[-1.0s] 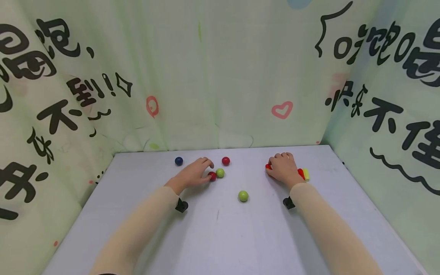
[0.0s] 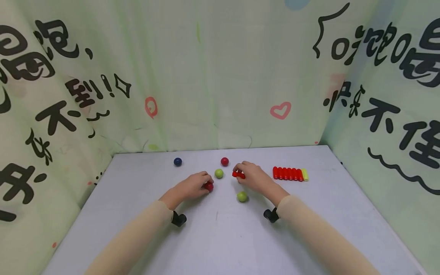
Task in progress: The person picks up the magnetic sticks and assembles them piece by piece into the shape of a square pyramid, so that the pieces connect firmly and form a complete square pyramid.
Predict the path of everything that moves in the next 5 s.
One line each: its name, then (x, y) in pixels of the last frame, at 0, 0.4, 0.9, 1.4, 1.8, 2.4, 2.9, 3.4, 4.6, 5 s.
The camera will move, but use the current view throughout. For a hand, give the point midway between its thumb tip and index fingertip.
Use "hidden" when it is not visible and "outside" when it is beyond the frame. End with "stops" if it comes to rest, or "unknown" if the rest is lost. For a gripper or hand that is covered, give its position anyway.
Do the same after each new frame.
red magnetic ball: (209, 186) (206, 195) (209, 202) (210, 205) (209, 205) (210, 206) (210, 206) hidden (210, 197) (212, 196)
green magnetic ball: (242, 196) hidden hidden hidden hidden (239, 209) (236, 211) (231, 215) (223, 220) (217, 221)
red magnetic stick: (239, 175) (228, 188) (223, 201) (223, 206) (222, 205) (223, 206) (223, 209) (218, 207) hidden hidden
left hand: (217, 187) (216, 195) (218, 203) (221, 206) (221, 206) (221, 207) (222, 207) (225, 202) (230, 219) (224, 220)
right hand: (241, 176) (231, 188) (228, 201) (226, 204) (236, 189) (238, 210) (233, 211) (242, 191) (274, 177) (271, 178)

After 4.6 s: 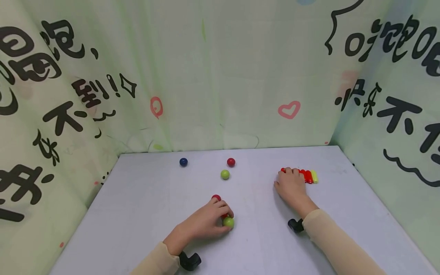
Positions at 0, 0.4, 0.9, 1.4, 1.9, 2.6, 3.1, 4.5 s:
green magnetic ball: (229, 222) (223, 224) (222, 222) (221, 219) stops
green magnetic ball: (225, 175) (225, 175) (225, 175) (225, 175) (225, 175) (225, 175) (225, 175) (240, 193)
red magnetic stick: (283, 172) (277, 178) (268, 185) (256, 197) (244, 208) (235, 214) stops
left hand: (236, 222) (231, 223) (228, 216) (228, 213) (229, 211) stops
right hand: (282, 178) (279, 180) (273, 185) (259, 198) (247, 208) (238, 214) (238, 205) (244, 193)

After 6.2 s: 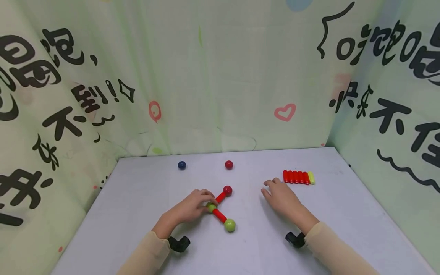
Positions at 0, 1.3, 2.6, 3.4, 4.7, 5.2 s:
green magnetic ball: (230, 225) (218, 224) (215, 225) stops
red magnetic ball: (229, 165) (229, 165) (229, 165) (229, 165) (234, 174) (237, 188)
red magnetic stick: (220, 216) (214, 214) (212, 215) stops
red magnetic stick: (286, 176) (273, 193) (228, 223) stops
left hand: (218, 206) (223, 223) (222, 223) stops
right hand: (268, 189) (276, 195) (229, 222) (241, 174) (237, 171) (248, 189)

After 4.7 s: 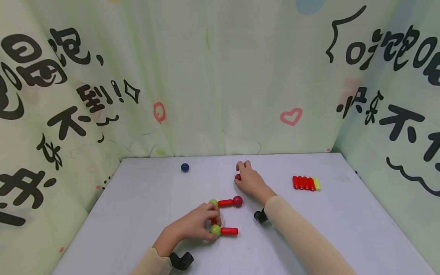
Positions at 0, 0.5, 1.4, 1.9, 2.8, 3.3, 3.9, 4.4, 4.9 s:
red magnetic ball: (237, 201) (238, 201) (237, 200) (238, 201) (237, 202) (237, 200) (237, 200) (223, 202) (220, 208)
green magnetic ball: (213, 204) (213, 204) (213, 204) (214, 205) (213, 205) hidden hidden hidden (213, 234)
green magnetic ball: (215, 231) (216, 230) (218, 229) (219, 231) (219, 232) (221, 233) (221, 233) (226, 240) (242, 242)
red magnetic ball: (238, 177) (241, 192) (247, 227) (247, 225) (246, 226) (248, 224) (248, 225) (245, 220) (247, 215)
red magnetic stick: (225, 203) (225, 203) (225, 202) (226, 203) (225, 204) (225, 203) (228, 203) (222, 212) (216, 222)
red magnetic stick: (214, 220) (214, 220) (216, 220) (217, 220) (216, 221) (218, 220) (218, 221) (216, 230) (227, 238)
red magnetic stick: (230, 231) (229, 230) (232, 230) (233, 230) (233, 230) (235, 229) (235, 228) (236, 229) (245, 227)
red magnetic stick: (296, 183) (296, 183) (296, 183) (296, 183) (296, 183) (296, 183) (289, 183) (285, 183) (262, 188)
left hand: (223, 230) (224, 230) (228, 230) (230, 232) (229, 233) (233, 225) (237, 200) (228, 201) (227, 206)
right hand: (241, 175) (252, 193) (245, 232) (243, 229) (243, 230) (249, 220) (293, 181) (287, 185) (268, 190)

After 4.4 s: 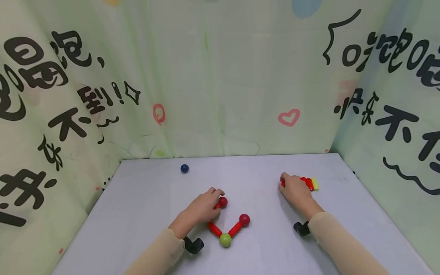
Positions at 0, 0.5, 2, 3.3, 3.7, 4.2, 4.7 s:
red magnetic ball: (223, 202) (219, 208) (219, 210) (208, 230) (214, 236) stops
green magnetic ball: hidden (213, 234) (217, 240) (234, 244) (243, 241) (246, 239) (246, 238)
green magnetic ball: (225, 240) (241, 242) (247, 240) (243, 217) (242, 212) stops
red magnetic ball: (244, 220) (247, 214) hidden (220, 206) (217, 208) stops
red magnetic stick: (222, 212) (216, 222) (218, 226) (220, 235) (229, 238) stops
red magnetic stick: (215, 230) (227, 238) (232, 240) (239, 229) (243, 225) stops
red magnetic stick: (235, 229) (244, 227) (246, 227) (231, 211) stops
red magnetic stick: (283, 183) (261, 188) (230, 212) hidden (216, 224) stops
red magnetic stick: (299, 183) (299, 183) (299, 183) hidden (280, 188) (247, 199) (243, 202)
right hand: (285, 185) (267, 190) (240, 210) (296, 183) (286, 189) (253, 200) (245, 201)

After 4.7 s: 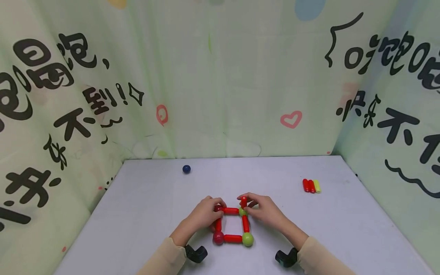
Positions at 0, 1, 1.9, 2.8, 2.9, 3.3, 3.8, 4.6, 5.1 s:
red magnetic ball: (219, 238) (222, 248) (249, 245) (251, 240) (253, 239) (255, 238) (255, 238) (252, 208) (251, 204)
green magnetic ball: (247, 239) (248, 235) (250, 216) (247, 212) (247, 212) (246, 211) (245, 210) (230, 197) (227, 199)
green magnetic ball: (243, 212) (234, 210) (225, 213) (224, 212) (224, 213) (223, 213) (221, 216) (219, 217) (223, 222)
red magnetic ball: (219, 209) hidden (219, 241) (221, 240) (223, 242) (226, 244) (227, 246) (242, 232) (250, 230)
red magnetic stick: (233, 239) (235, 241) (249, 230) (249, 225) (250, 224) (251, 224) (249, 223) (241, 203) (239, 202)
red magnetic stick: (245, 225) (240, 222) (237, 215) (235, 212) (235, 212) (235, 212) (233, 214) (225, 205) (225, 208)
red magnetic stick: (231, 212) hidden (222, 227) (222, 226) (223, 227) (224, 229) (223, 230) (230, 225) (236, 226)
red magnetic stick: (219, 225) (215, 233) (234, 243) (236, 240) (237, 241) (240, 241) (240, 242) (247, 220) (251, 216)
red magnetic stick: (244, 202) (232, 202) (222, 206) (220, 205) (220, 206) (221, 209) (220, 211) (219, 210) (223, 216)
red magnetic stick: (306, 186) (304, 182) (268, 192) (248, 203) (248, 204) (247, 202) (245, 203) (230, 190) (226, 192)
red magnetic stick: (311, 186) (311, 186) (311, 186) (311, 186) (311, 186) (311, 186) (306, 188) (297, 191) (277, 194)
left hand: (230, 210) (236, 208) (232, 211) (232, 211) (232, 212) (234, 213) (229, 216) (229, 214) (234, 219)
right hand: (247, 202) (306, 187) (272, 193) (251, 204) (251, 205) (253, 201) (302, 188) (303, 190) (283, 194)

